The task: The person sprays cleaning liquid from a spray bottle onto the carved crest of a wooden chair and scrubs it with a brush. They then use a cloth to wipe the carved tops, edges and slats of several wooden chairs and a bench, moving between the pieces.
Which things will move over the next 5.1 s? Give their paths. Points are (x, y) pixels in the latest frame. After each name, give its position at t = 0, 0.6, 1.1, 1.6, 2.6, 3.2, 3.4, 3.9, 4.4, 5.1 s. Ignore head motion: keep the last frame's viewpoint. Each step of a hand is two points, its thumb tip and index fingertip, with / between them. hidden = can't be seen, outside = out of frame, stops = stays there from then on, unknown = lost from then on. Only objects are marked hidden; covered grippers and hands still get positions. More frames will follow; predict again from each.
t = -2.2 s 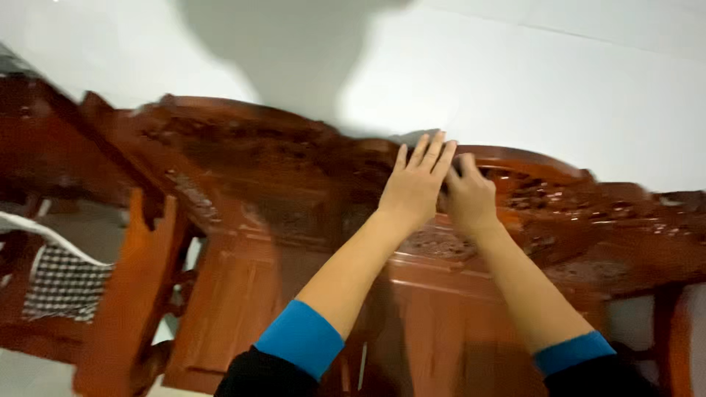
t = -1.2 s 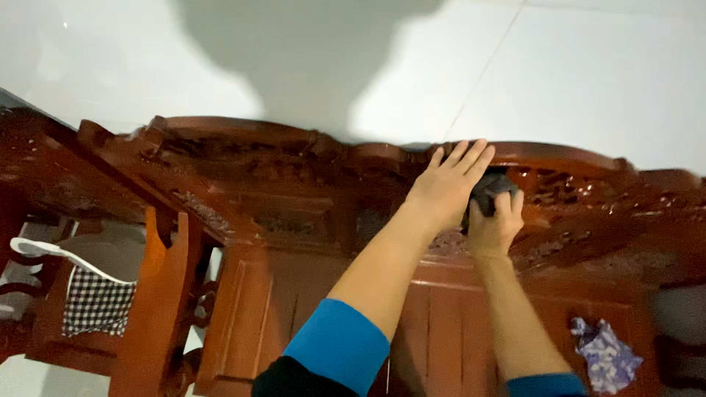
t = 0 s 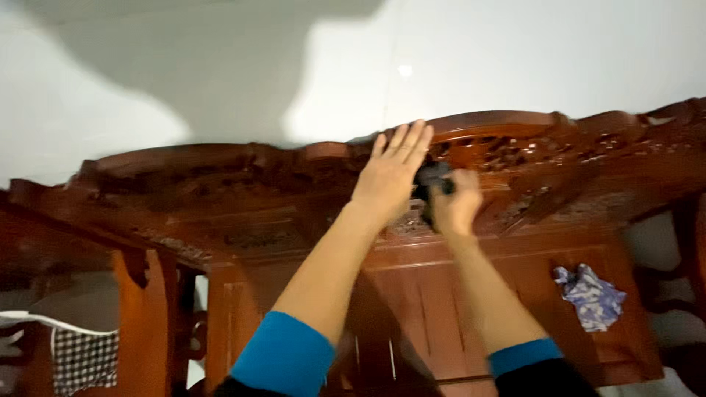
dark grey cloth with yellow underside: (432, 185) (425, 186) (624, 109) (542, 125) (634, 143) (629, 166) (646, 121) (569, 150) (624, 154) (704, 82)
left hand: (386, 166)/(434, 124) (400, 183)/(398, 127) (530, 166)/(551, 124) (523, 191)/(521, 150) (536, 159)/(552, 122) (523, 177)/(533, 126) (518, 172)/(520, 122) (509, 174)/(502, 122) (509, 177)/(500, 121) (650, 152)/(675, 88)
right hand: (440, 187)/(447, 176) (426, 194)/(432, 177) (626, 138)/(632, 125) (548, 150)/(546, 129) (620, 147)/(641, 122) (623, 172)/(639, 154) (621, 139)/(634, 129) (563, 166)/(570, 149) (623, 166)/(634, 149) outside/(698, 94)

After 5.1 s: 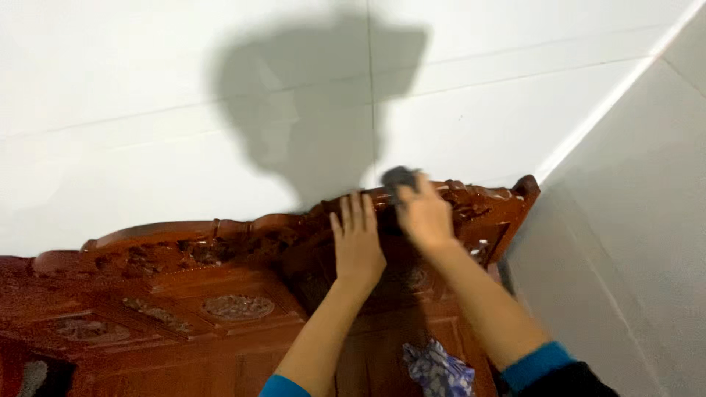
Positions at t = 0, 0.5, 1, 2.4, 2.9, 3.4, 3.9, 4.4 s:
dark grey cloth with yellow underside: (398, 183) (454, 185) (486, 195) (470, 225) (493, 211) (388, 252) (366, 264) (359, 248)
left hand: (366, 239)/(362, 191) (416, 248)/(426, 193) (417, 236)/(438, 193) (410, 219)/(442, 189) (332, 223)/(348, 202) (355, 214)/(361, 210) (364, 212)/(369, 212) (362, 213)/(366, 213)
right hand: (404, 202)/(400, 191) (452, 212)/(454, 189) (485, 218)/(482, 201) (455, 236)/(462, 227) (479, 219)/(491, 212) (387, 261)/(395, 250) (364, 264)/(371, 257) (347, 243)/(356, 235)

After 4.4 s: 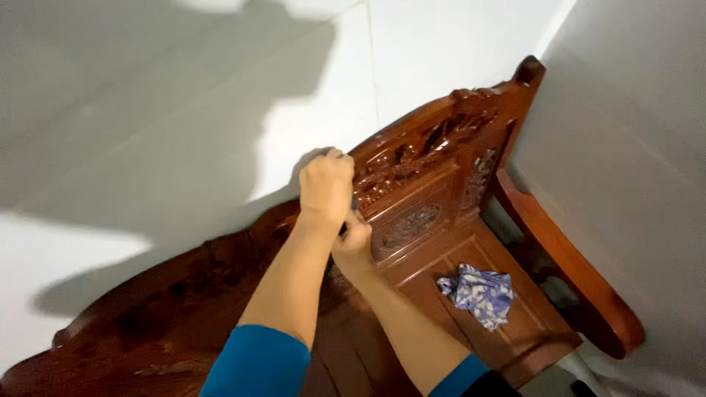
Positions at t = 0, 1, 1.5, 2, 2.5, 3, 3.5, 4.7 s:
dark grey cloth with yellow underside: (352, 212) (396, 193) (480, 172) (496, 145) (486, 96) (534, 94) (490, 100) (470, 158)
left hand: (341, 173)/(344, 172) (332, 183)/(335, 174) (424, 143)/(438, 105) (438, 138)/(443, 126) (440, 131)/(443, 125) (445, 125)/(449, 121) (437, 137)/(441, 121) (444, 145)/(444, 121)
right hand: (336, 212)/(343, 200) (402, 186)/(404, 178) (469, 170)/(481, 158) (505, 129)/(514, 126) (486, 123)/(487, 108) (519, 117)/(526, 100) (480, 138)/(488, 111) (452, 173)/(459, 155)

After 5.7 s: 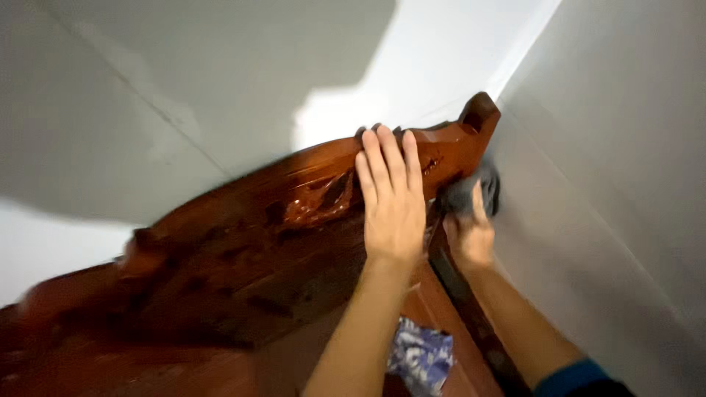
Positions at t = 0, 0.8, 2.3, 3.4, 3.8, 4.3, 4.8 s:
dark grey cloth with yellow underside: (472, 193) (474, 270) (501, 306) (542, 368) (482, 267) outside (543, 366)
left hand: (400, 192)/(405, 140) (468, 273)/(453, 279) (484, 328)/(492, 291) (518, 386)/(521, 355) (459, 288)/(456, 268) outside (503, 378)/(516, 351)
right hand: (449, 219)/(454, 199) (462, 306)/(461, 278) (470, 334)/(467, 314) outside/(517, 391) (463, 303)/(463, 285) outside outside/(508, 387)

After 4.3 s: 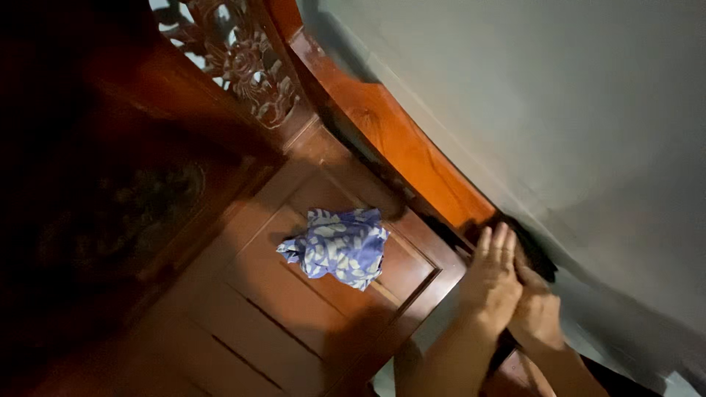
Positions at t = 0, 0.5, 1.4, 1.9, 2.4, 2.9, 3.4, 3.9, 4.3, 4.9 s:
dark grey cloth with yellow underside: (527, 249) (481, 193) (407, 120) (360, 63) (433, 220) hidden hidden hidden hidden outside
left hand: (495, 285)/(497, 263) (439, 225)/(449, 189) (372, 167)/(367, 128) (332, 94)/(330, 78) (420, 229)/(409, 196) unknown
right hand: (508, 288)/(518, 259) (459, 247)/(447, 229) (386, 159)/(380, 150) (329, 98)/(326, 73) (425, 212)/(429, 207) unknown

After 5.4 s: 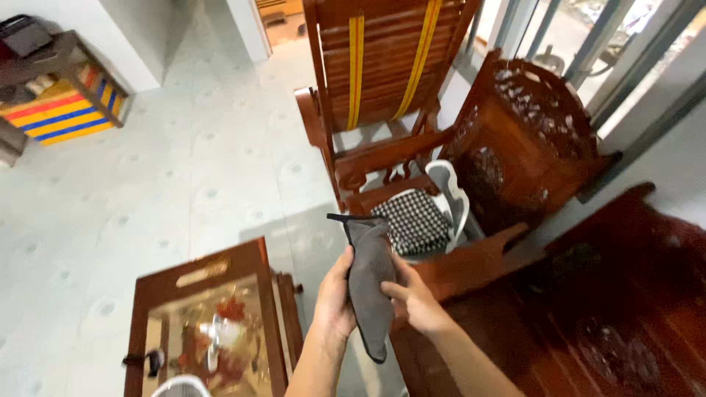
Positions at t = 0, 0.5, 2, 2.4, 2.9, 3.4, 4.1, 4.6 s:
dark grey cloth with yellow underside: (371, 281) (340, 161) outside (392, 10) (344, 28) (353, 31) (445, 6) outside
left hand: (346, 249)/(367, 246) (314, 134)/(319, 135) (350, 9)/(372, 37) (352, 26)/(378, 42) (349, 39)/(372, 44) (356, 50)/(374, 56) (395, 9)/(416, 14) outside
right hand: (380, 282)/(381, 252) (352, 151)/(351, 153) (355, 2)/(356, 8) outside (325, 40)/(348, 32) (357, 20)/(360, 25) outside (441, 0)/outside

